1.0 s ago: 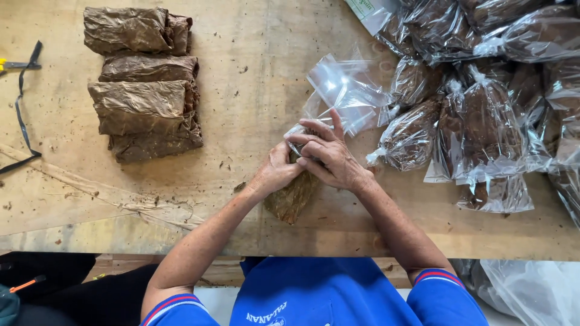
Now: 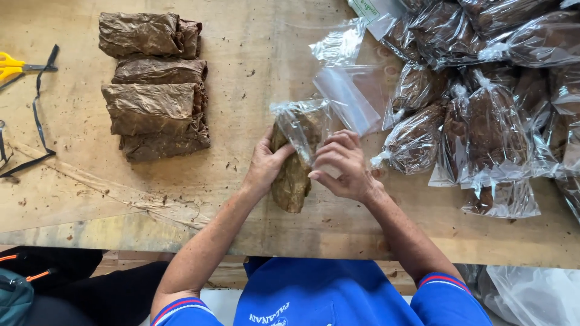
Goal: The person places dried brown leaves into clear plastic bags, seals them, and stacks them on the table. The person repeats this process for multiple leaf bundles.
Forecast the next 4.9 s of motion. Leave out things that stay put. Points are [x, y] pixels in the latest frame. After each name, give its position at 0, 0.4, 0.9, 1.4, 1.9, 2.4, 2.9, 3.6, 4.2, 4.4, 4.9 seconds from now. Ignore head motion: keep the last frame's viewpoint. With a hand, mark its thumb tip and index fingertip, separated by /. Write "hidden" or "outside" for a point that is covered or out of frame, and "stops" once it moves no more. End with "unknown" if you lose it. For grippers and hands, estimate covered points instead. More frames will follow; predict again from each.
folded bundle of dried brown leaves: [294, 163] [298, 164] [295, 151] [289, 152] [282, 144] [296, 145] [306, 138] [342, 116] [312, 112] [306, 109] [322, 119]
clear plastic bag: [313, 100] [317, 100] [296, 95] [287, 94] [286, 94] [290, 106] [299, 102] [345, 78] [312, 106] [307, 109] [317, 127]
left hand: [301, 142]/[294, 123] [309, 145]/[304, 122] [305, 148]/[299, 138] [297, 142]/[286, 112] [284, 128]/[280, 121] [298, 147]/[294, 131] [285, 138]/[278, 115] [330, 167]/[328, 153] [301, 141]/[307, 149] [297, 132]/[299, 126] [307, 144]/[306, 142]
right hand: [309, 171]/[314, 164] [293, 119]/[299, 113] [282, 158]/[280, 153] [314, 141]/[315, 130] [305, 170]/[307, 168] [291, 158]/[296, 140] [304, 147]/[315, 135] [344, 131]/[349, 122] [313, 162]/[325, 162] [302, 180]/[312, 174] [274, 214]/[292, 206]

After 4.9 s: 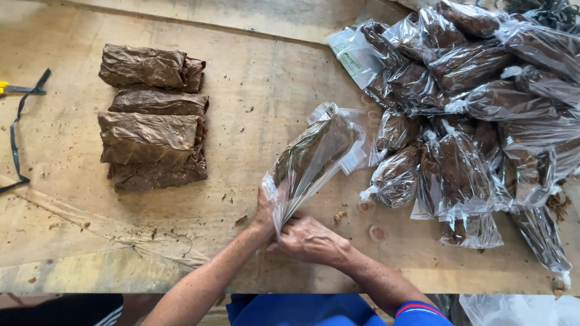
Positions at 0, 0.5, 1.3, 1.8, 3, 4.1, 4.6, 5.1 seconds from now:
folded bundle of dried brown leaves: [314, 156] [322, 171] [322, 187] [317, 193] [331, 186] [333, 216] [325, 185] [319, 161]
clear plastic bag: [310, 163] [313, 183] [311, 189] [329, 187] [359, 173] [349, 204] [335, 228] [308, 149]
left hand: [299, 178]/[298, 176] [297, 188]/[299, 183] [288, 214]/[293, 199] [313, 222]/[304, 184] [324, 161]/[328, 151] [358, 200]/[357, 175] [362, 237]/[370, 213] [297, 115]/[296, 118]
right hand: [268, 247]/[284, 240] [258, 262]/[273, 254] [317, 194]/[319, 165] [359, 164]/[324, 156] [427, 177]/[415, 147] [414, 182]/[387, 176] [355, 236]/[352, 195] [306, 184]/[326, 117]

